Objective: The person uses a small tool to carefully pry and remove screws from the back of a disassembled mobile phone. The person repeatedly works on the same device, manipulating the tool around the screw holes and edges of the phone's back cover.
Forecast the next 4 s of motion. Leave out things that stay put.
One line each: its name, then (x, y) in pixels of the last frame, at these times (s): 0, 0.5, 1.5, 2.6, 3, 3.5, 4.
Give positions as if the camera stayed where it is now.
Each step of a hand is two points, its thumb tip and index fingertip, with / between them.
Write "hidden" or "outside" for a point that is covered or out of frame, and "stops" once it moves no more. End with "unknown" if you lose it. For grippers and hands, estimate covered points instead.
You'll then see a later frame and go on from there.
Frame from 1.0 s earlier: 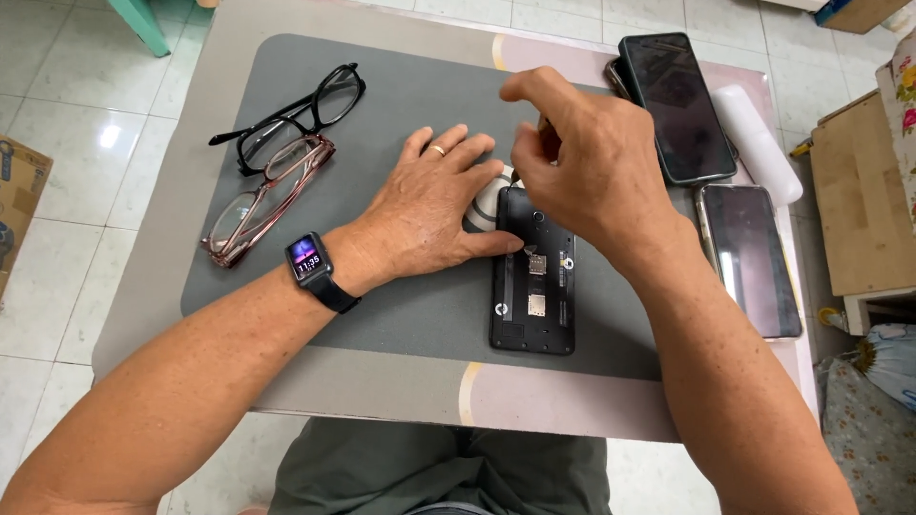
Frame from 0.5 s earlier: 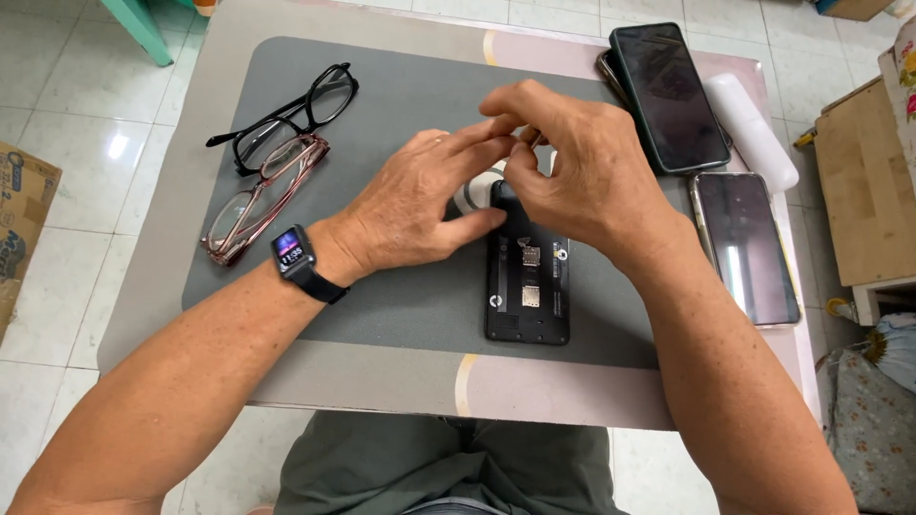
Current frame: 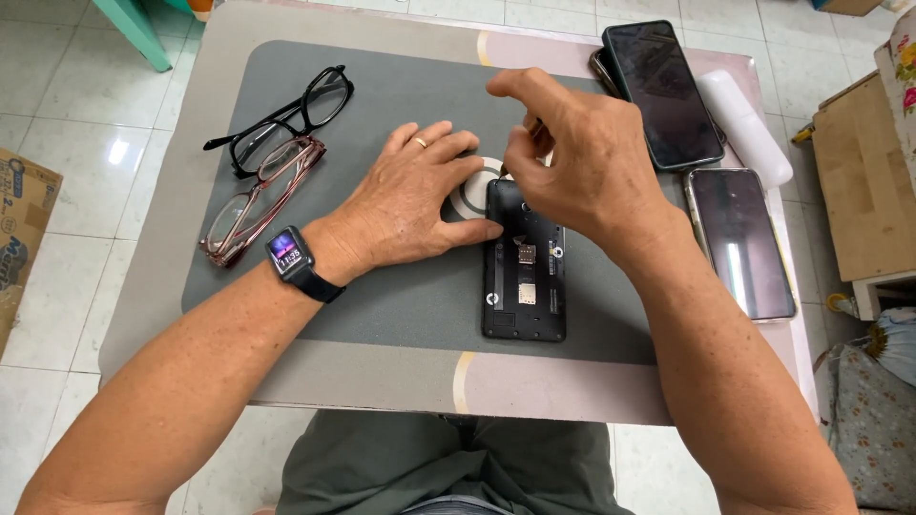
right hand: (533, 133)/(499, 93) (525, 131)/(488, 88) (515, 136)/(481, 92) (537, 133)/(495, 95) (525, 126)/(490, 94) (519, 128)/(480, 85) (515, 115)/(501, 93)

